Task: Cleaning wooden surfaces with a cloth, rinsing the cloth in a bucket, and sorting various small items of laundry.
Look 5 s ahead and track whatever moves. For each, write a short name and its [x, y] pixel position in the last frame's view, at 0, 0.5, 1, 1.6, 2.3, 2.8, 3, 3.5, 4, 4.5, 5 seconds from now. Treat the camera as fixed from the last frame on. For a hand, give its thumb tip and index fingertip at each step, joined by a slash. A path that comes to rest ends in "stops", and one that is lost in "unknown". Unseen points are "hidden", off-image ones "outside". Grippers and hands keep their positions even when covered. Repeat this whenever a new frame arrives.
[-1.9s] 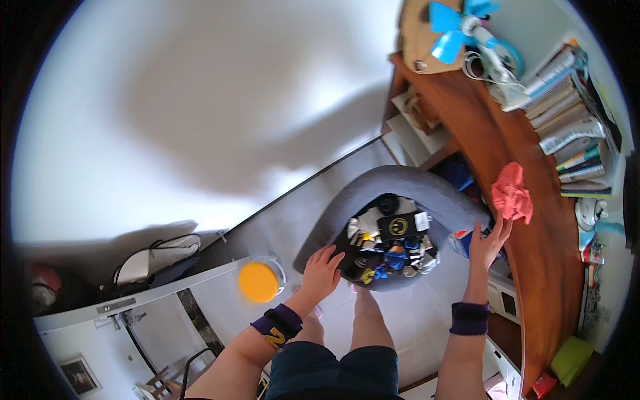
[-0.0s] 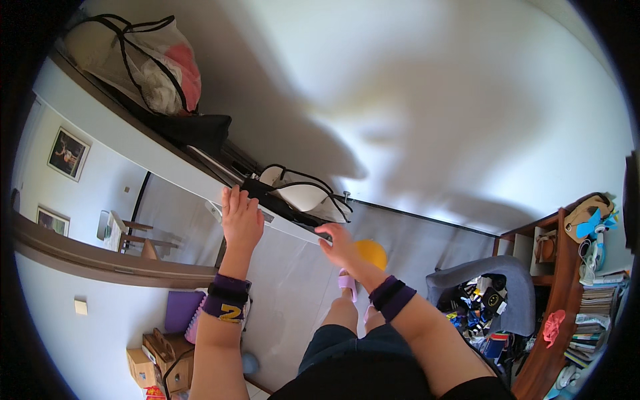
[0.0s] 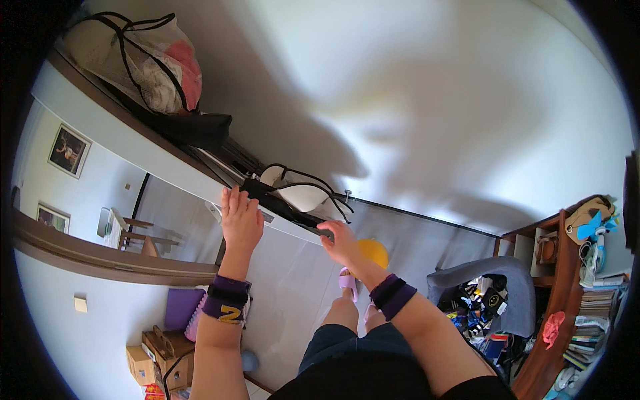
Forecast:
white and brown door: [195, 172] [161, 206] [167, 234] [193, 188] stops
cream printed tote bag: [303, 195] [278, 220] [268, 247] [264, 256] [251, 254] stops
black smiley-face socks: [493, 301] [493, 301] [493, 301] [493, 301] [493, 301] [493, 301] [493, 301] [496, 301] [496, 302] [492, 306] [402, 286]
rolled black socks: [502, 284] [502, 284] [502, 284] [502, 284] [502, 284] [502, 284] [502, 284] [502, 284] [499, 286] [474, 298] [380, 286]
left hand: [258, 211]/[255, 204] [258, 273]/[257, 265] [238, 276]/[213, 274] [244, 294]/[217, 289] [326, 312]/[328, 296] [424, 335]/[435, 328] [451, 327]/[460, 320] [486, 293]/[494, 286] [495, 291]/[498, 288] [473, 299]/[472, 296] [376, 292]/[373, 286]
right hand: [324, 235]/[323, 224] [300, 234]/[300, 225] [279, 289]/[277, 278] [281, 300]/[273, 286] [350, 303]/[354, 286] [442, 330]/[452, 322] [465, 327]/[476, 322] [489, 307]/[500, 296] [492, 312]/[497, 306] [482, 313]/[488, 307] [398, 294]/[406, 282]

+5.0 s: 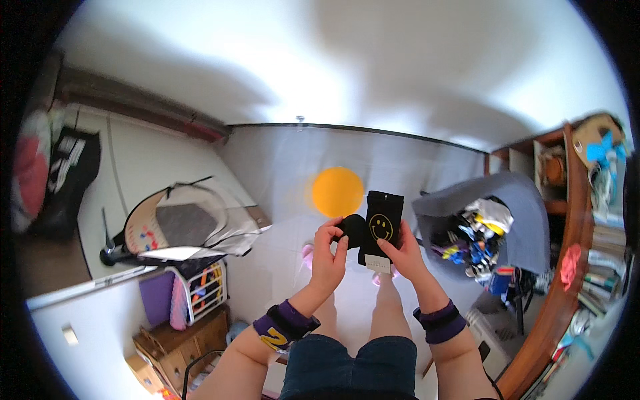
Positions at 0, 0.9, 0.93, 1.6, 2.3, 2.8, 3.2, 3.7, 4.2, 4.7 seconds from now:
black smiley-face socks: [381, 228] [211, 195] [212, 195] [233, 198] hidden hidden hidden hidden hidden hidden
rolled black socks: [352, 230] [214, 215] [215, 217] [237, 211] hidden hidden hidden hidden hidden hidden
white and yellow socks: [492, 215] [492, 215] [492, 215] [492, 215] [492, 215] [492, 215] [500, 226] [498, 222] [508, 240] [413, 213]
left hand: [344, 240]/[340, 233] [194, 223]/[190, 217] [194, 224]/[191, 218] [223, 230]/[225, 220] [384, 247]/[395, 230] [485, 247]/[493, 238] [490, 231]/[503, 219] [490, 224]/[497, 215] [499, 251]/[509, 241] [398, 244]/[400, 217]
right hand: [379, 240]/[388, 221] [218, 204]/[221, 200] [219, 204]/[222, 198] [241, 210]/[247, 196] [434, 232]/[438, 223] [494, 244]/[492, 240] [491, 236]/[486, 233] [497, 227]/[494, 224] [499, 249]/[497, 242] [413, 231]/[410, 219]

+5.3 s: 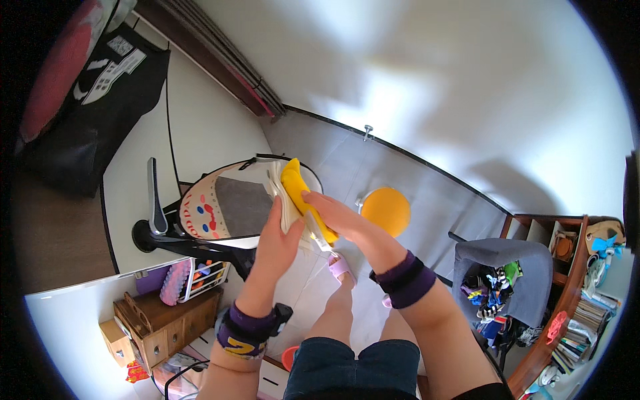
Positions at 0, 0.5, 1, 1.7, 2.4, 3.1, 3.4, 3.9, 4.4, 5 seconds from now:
white and yellow socks: [298, 200] [271, 180] [281, 190] hidden hidden hidden hidden hidden hidden hidden
green and olive socks with label: [513, 271] [513, 271] [513, 271] [513, 271] [513, 271] [510, 273] [508, 271] [511, 269] [540, 274] [488, 255]
left hand: [294, 218]/[279, 194] [268, 192]/[260, 186] [305, 233]/[298, 228] [413, 276]/[412, 268] [497, 289]/[499, 286] [496, 273]/[505, 266] [497, 266]/[501, 260] [506, 262]/[506, 257] [537, 269]/[538, 265] [471, 258]/[472, 246]
right hand: [300, 194]/[294, 204] [272, 172]/[268, 186] [283, 202]/[281, 204] [427, 248]/[422, 242] [496, 291]/[494, 286] [504, 281]/[503, 277] [500, 283]/[502, 281] [504, 270]/[506, 276] [533, 283]/[532, 276] [480, 261]/[477, 252]

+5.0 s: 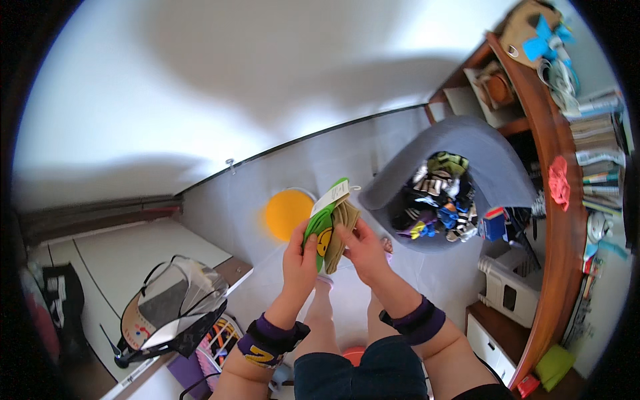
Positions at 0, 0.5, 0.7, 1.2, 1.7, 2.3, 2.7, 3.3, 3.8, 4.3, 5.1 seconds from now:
green and olive socks with label: [330, 222] [177, 272] [164, 285] [188, 288] [182, 285] stops
rolled light grey socks: [463, 192] [463, 192] [463, 192] [463, 192] [463, 192] [463, 192] [463, 192] [460, 191] [460, 190] [464, 193] [242, 283]
rolled black patterned socks: [476, 197] [476, 197] [476, 197] [476, 197] [476, 197] [476, 197] [476, 197] [473, 197] [475, 195] [478, 202] [262, 278]
left hand: [315, 239]/[314, 222] [196, 294]/[184, 281] [175, 304]/[161, 294] [199, 318]/[190, 311] [223, 312]/[214, 302] [351, 273]/[346, 259] [436, 241]/[436, 231] [455, 184]/[459, 170] [453, 194]/[463, 185] [458, 210]/[456, 190] [252, 296]/[235, 278]
right hand: [335, 232]/[336, 217] [182, 273]/[188, 260] [170, 269]/[174, 272] [188, 281]/[197, 280] [216, 262]/[215, 257] [370, 232]/[365, 225] [445, 223]/[444, 217] [459, 200]/[472, 191] [467, 201]/[475, 190] [473, 221]/[476, 195] [264, 293]/[257, 257]

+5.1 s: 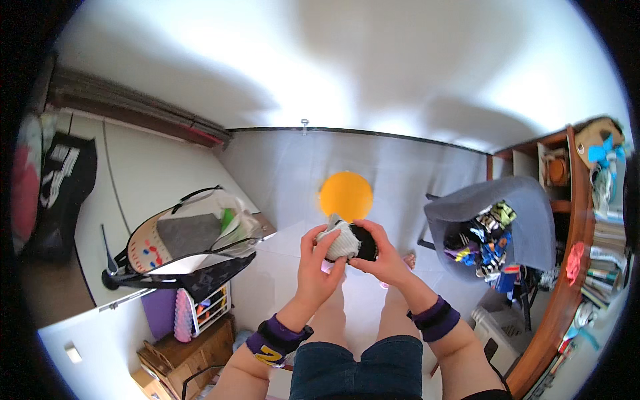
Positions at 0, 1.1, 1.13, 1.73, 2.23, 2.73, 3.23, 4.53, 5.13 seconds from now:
rolled black patterned socks: [364, 243] [213, 216] stops
black and cream striped socks: [501, 223] [501, 223] [501, 223] [501, 223] [501, 223] [502, 223] [504, 227] [493, 231] [241, 220]
left hand: [338, 258]/[335, 233] [265, 252]/[254, 229] [271, 252]/[262, 229] [397, 248]/[406, 226] [466, 250]/[469, 237] [473, 236]/[475, 227] [471, 236]/[476, 224] [460, 247]/[459, 231] [258, 255]/[238, 238]
right hand: [349, 259]/[356, 221] [273, 224]/[270, 216] [279, 226]/[276, 217] [391, 234]/[389, 225] [471, 246]/[473, 239] [483, 236]/[491, 224] [492, 236]/[493, 235] [463, 249]/[459, 237] [263, 235]/[255, 224]

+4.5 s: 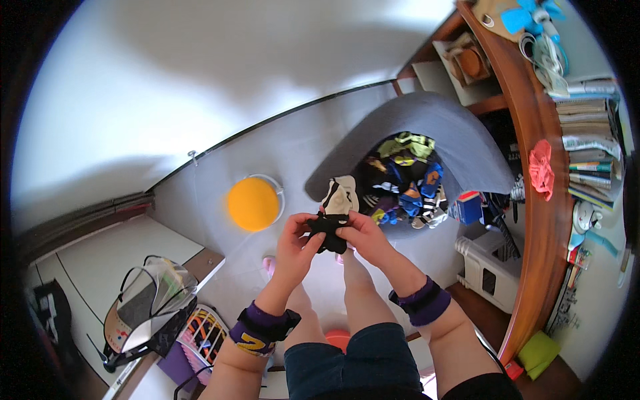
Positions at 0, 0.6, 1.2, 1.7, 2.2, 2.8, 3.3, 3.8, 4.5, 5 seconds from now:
black and cream striped socks: [335, 213] [126, 300] [136, 297] [140, 285] hidden hidden hidden hidden hidden hidden
blue and striped sock bundle: [432, 184] [432, 184] [432, 184] [432, 184] [432, 184] [432, 184] [432, 184] [432, 189] [446, 163] [341, 196]
left hand: [320, 237]/[312, 218] [160, 313]/[143, 306] [137, 307]/[127, 304] [180, 298]/[160, 284] [251, 265]/[232, 241] [375, 221]/[375, 204] [417, 206]/[422, 193] [422, 201]/[427, 191] [437, 192]/[442, 180] [343, 241]/[341, 223]
right hand: [335, 233]/[326, 220] [152, 299]/[147, 292] [146, 282]/[149, 278] [186, 269]/[181, 257] [273, 246]/[273, 227] [398, 215]/[407, 199] [429, 209]/[447, 201] [425, 211]/[432, 209] [445, 187]/[445, 175] [348, 217]/[349, 195]

